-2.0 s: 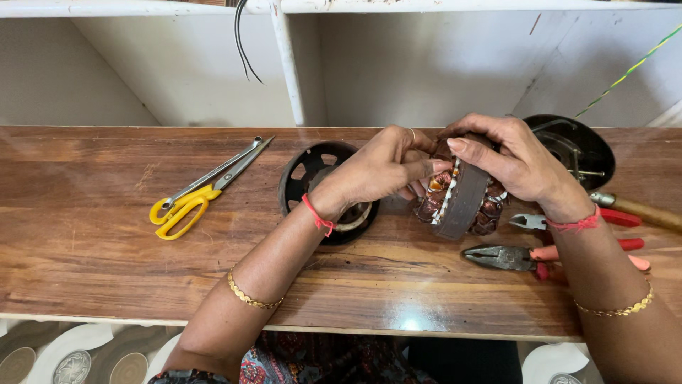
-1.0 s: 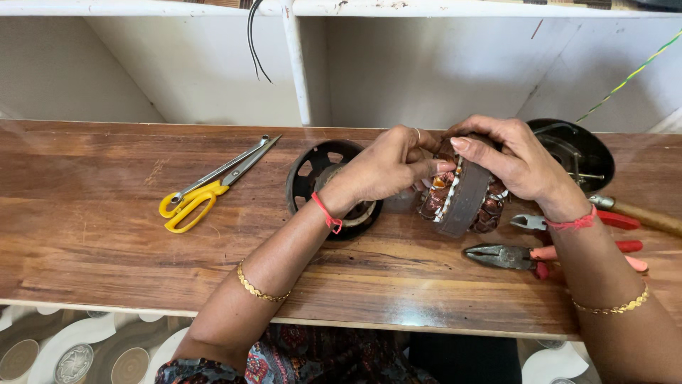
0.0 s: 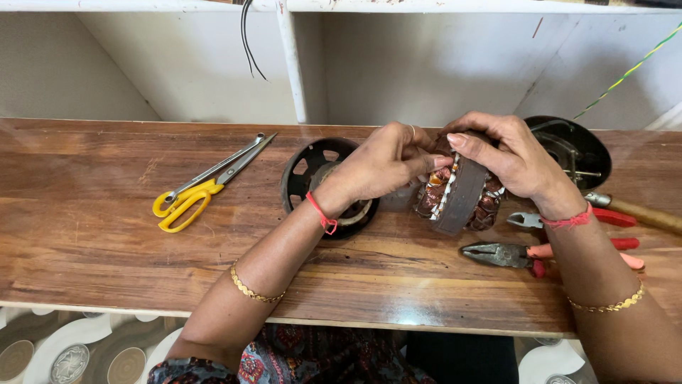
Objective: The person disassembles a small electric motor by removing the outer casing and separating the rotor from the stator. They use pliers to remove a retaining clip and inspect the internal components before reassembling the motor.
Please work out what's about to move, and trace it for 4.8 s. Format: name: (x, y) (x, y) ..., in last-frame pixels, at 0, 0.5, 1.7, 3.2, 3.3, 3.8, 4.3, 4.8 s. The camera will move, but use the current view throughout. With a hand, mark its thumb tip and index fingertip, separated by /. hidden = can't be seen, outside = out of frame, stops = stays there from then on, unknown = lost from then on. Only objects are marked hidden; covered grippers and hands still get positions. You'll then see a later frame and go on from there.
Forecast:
motor stator with copper windings: (460, 188) (458, 189) (459, 187) (419, 182) (412, 185) (397, 186) stops
black vented motor cover with rotor: (330, 188) (327, 191) (261, 191) (265, 186) stops
black motor casing holding long bolts: (565, 156) (565, 156) (565, 156) (558, 157) (555, 154) (554, 151) (551, 153) (536, 159)
left hand: (446, 165)/(441, 155) (345, 155)/(337, 132) (271, 152)/(288, 133) (428, 193)/(423, 128) (422, 181)/(418, 122) (412, 148)/(404, 132) (410, 141)/(407, 135) (409, 139)/(408, 135)
right hand: (455, 141)/(447, 140) (453, 141)/(442, 142) (472, 125)/(447, 140) (494, 134)/(499, 126) (485, 142)/(498, 134) (468, 155)/(489, 129) (474, 151)/(502, 143) (467, 148)/(494, 137)

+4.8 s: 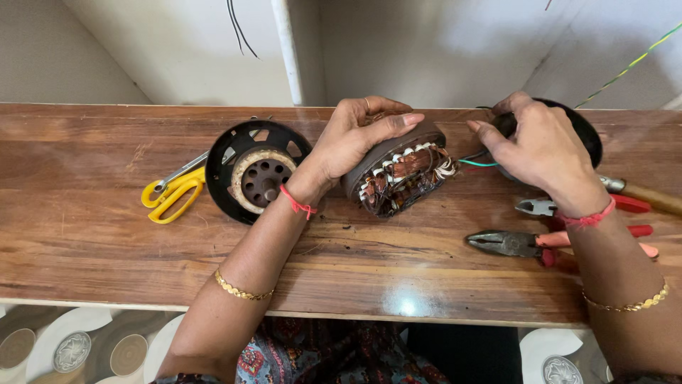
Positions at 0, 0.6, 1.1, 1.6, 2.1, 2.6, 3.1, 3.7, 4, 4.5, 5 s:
motor stator with copper windings: (397, 169) (404, 166) (398, 162) (396, 161) (398, 162) (397, 163) (398, 161) (402, 159) (407, 160) stops
black motor casing holding long bolts: (549, 141) (532, 141) stops
left hand: (414, 120)/(411, 116) (415, 110)/(408, 121) (394, 111)/(385, 91) (396, 106)/(392, 99) (399, 106)/(400, 104) (386, 108)/(397, 104) (387, 108)/(398, 101) (382, 111)/(393, 100) (386, 113)/(398, 103) (385, 111)/(397, 101) (417, 124)/(389, 101)
right hand: (475, 129)/(503, 117) (495, 99)/(514, 81) (396, 215)/(404, 165) (395, 216)/(402, 157) (408, 194)/(410, 155) (408, 206)/(407, 160) (381, 239)/(378, 172) (456, 159)/(416, 117) (543, 110)/(469, 101) (437, 165)/(447, 119) (504, 97)/(523, 77)

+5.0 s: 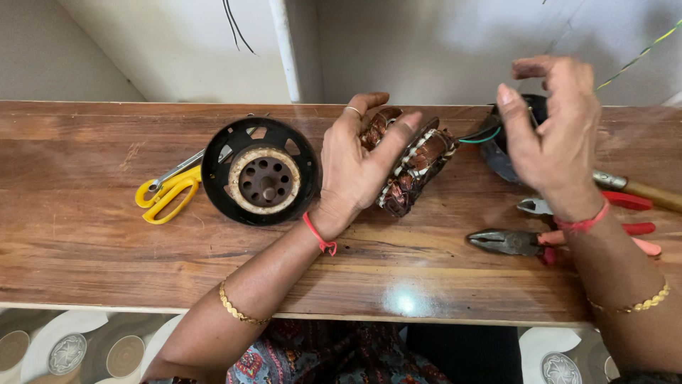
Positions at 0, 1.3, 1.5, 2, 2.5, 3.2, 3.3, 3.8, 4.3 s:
left hand: (413, 124)/(384, 100) (394, 120)/(383, 106) (394, 115)/(381, 105) (400, 114)/(381, 104) (398, 114)/(383, 103) (396, 114)/(381, 105) (396, 113)/(382, 105) (395, 114)/(383, 106) (384, 118)/(387, 101)
right hand: (500, 96)/(519, 75) (505, 132)/(499, 115) (499, 139)/(496, 108) (435, 217)/(484, 199) (432, 180)/(455, 195) (521, 150)/(528, 131) (539, 143)/(544, 125) (501, 153)/(510, 133) (467, 180)/(468, 155)

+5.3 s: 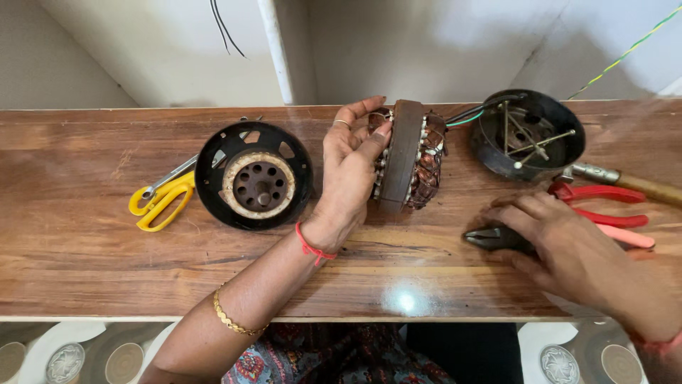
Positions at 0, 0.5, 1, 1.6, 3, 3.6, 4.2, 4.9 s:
motor stator with copper windings: (405, 156) (399, 154) (398, 156) (398, 155) (389, 149) stops
red-handled diagonal cutters: (581, 201) (581, 201) (557, 206) (559, 199) (491, 151) (463, 113) (461, 99) (478, 86)
orange-handled combination pliers: (538, 239) (494, 231) (485, 227) stops
left hand: (386, 132)/(381, 100) (376, 124)/(373, 98) (378, 128)/(376, 101) (375, 127)/(376, 100) (409, 208)/(366, 96) (406, 206)/(366, 99) (406, 210)/(371, 101) (407, 209)/(371, 101)
right hand: (501, 258)/(487, 220) (444, 243)/(441, 214) (561, 218)/(547, 188) (542, 214)/(550, 189) (479, 179)/(462, 132) (422, 145)/(407, 107) (417, 150)/(410, 107) (420, 139)/(420, 96)

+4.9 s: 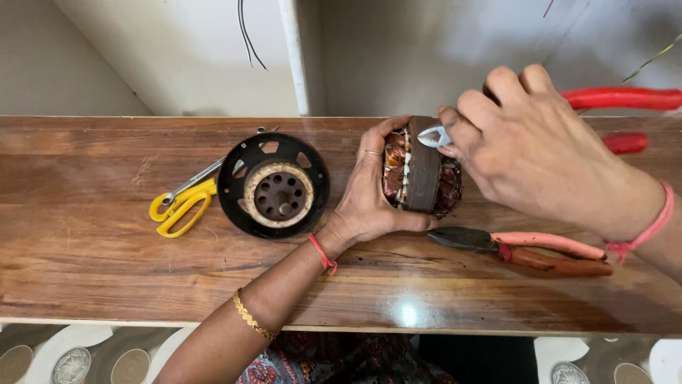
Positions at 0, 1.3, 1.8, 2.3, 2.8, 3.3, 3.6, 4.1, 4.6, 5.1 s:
motor stator with copper windings: (421, 166) (432, 173) (432, 177) (428, 176) (445, 166) (454, 164) (453, 157) (450, 155) (456, 158) (463, 157)
black motor casing holding long bolts: (558, 153) (558, 153) (558, 153) (558, 153) (563, 154) (571, 154) (576, 152) (585, 151) stops
red-handled diagonal cutters: (554, 126) (565, 232) (555, 224) (557, 222) (547, 226) stops
left hand: (434, 225)/(402, 118) (456, 234)/(393, 116) (435, 239)/(384, 149) (450, 229)/(376, 145) (457, 196)/(439, 162) (458, 171)/(445, 149) (448, 149)/(439, 139) (430, 138)/(436, 133) (413, 129)/(429, 118) (415, 130)/(417, 119)
right hand: (453, 158)/(454, 117) (519, 245)/(515, 207) (557, 244)/(566, 216) (564, 246)/(576, 223) (590, 134)/(599, 132) (613, 142)/(609, 131) (625, 126)/(640, 120) (467, 139)/(465, 104) (485, 138)/(480, 117) (489, 137)/(482, 114)

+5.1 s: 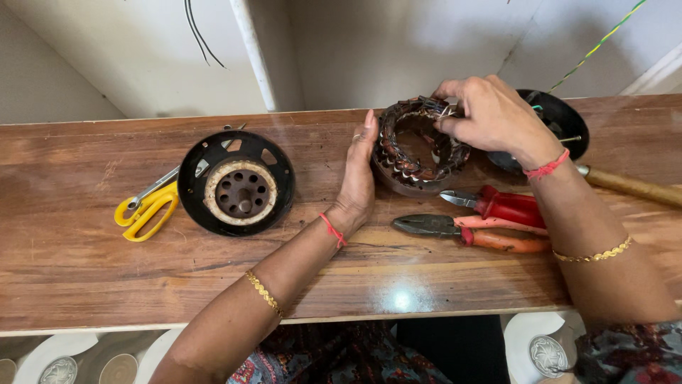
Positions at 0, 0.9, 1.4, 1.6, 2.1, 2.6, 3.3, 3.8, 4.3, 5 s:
black vented motor cover with rotor: (235, 183) (235, 183) (236, 187) (263, 174) (302, 169) (295, 178) (285, 178) stops
left hand: (368, 121)/(376, 110) (188, 135)/(152, 113) (207, 135)/(220, 143) (270, 130)/(252, 126) (320, 128)/(292, 114) (302, 146)/(271, 166) (259, 125)/(269, 151) (273, 131)/(276, 156) (264, 133)/(263, 168) (262, 130)/(262, 164)
right hand: (442, 125)/(435, 102) (440, 105)/(458, 79) (417, 114)/(432, 94) (415, 112)/(431, 98) (415, 117)/(430, 104) (399, 119)/(418, 103) (311, 225)/(304, 148) (307, 223)/(312, 152) (315, 226)/(308, 148) (302, 220)/(315, 153)

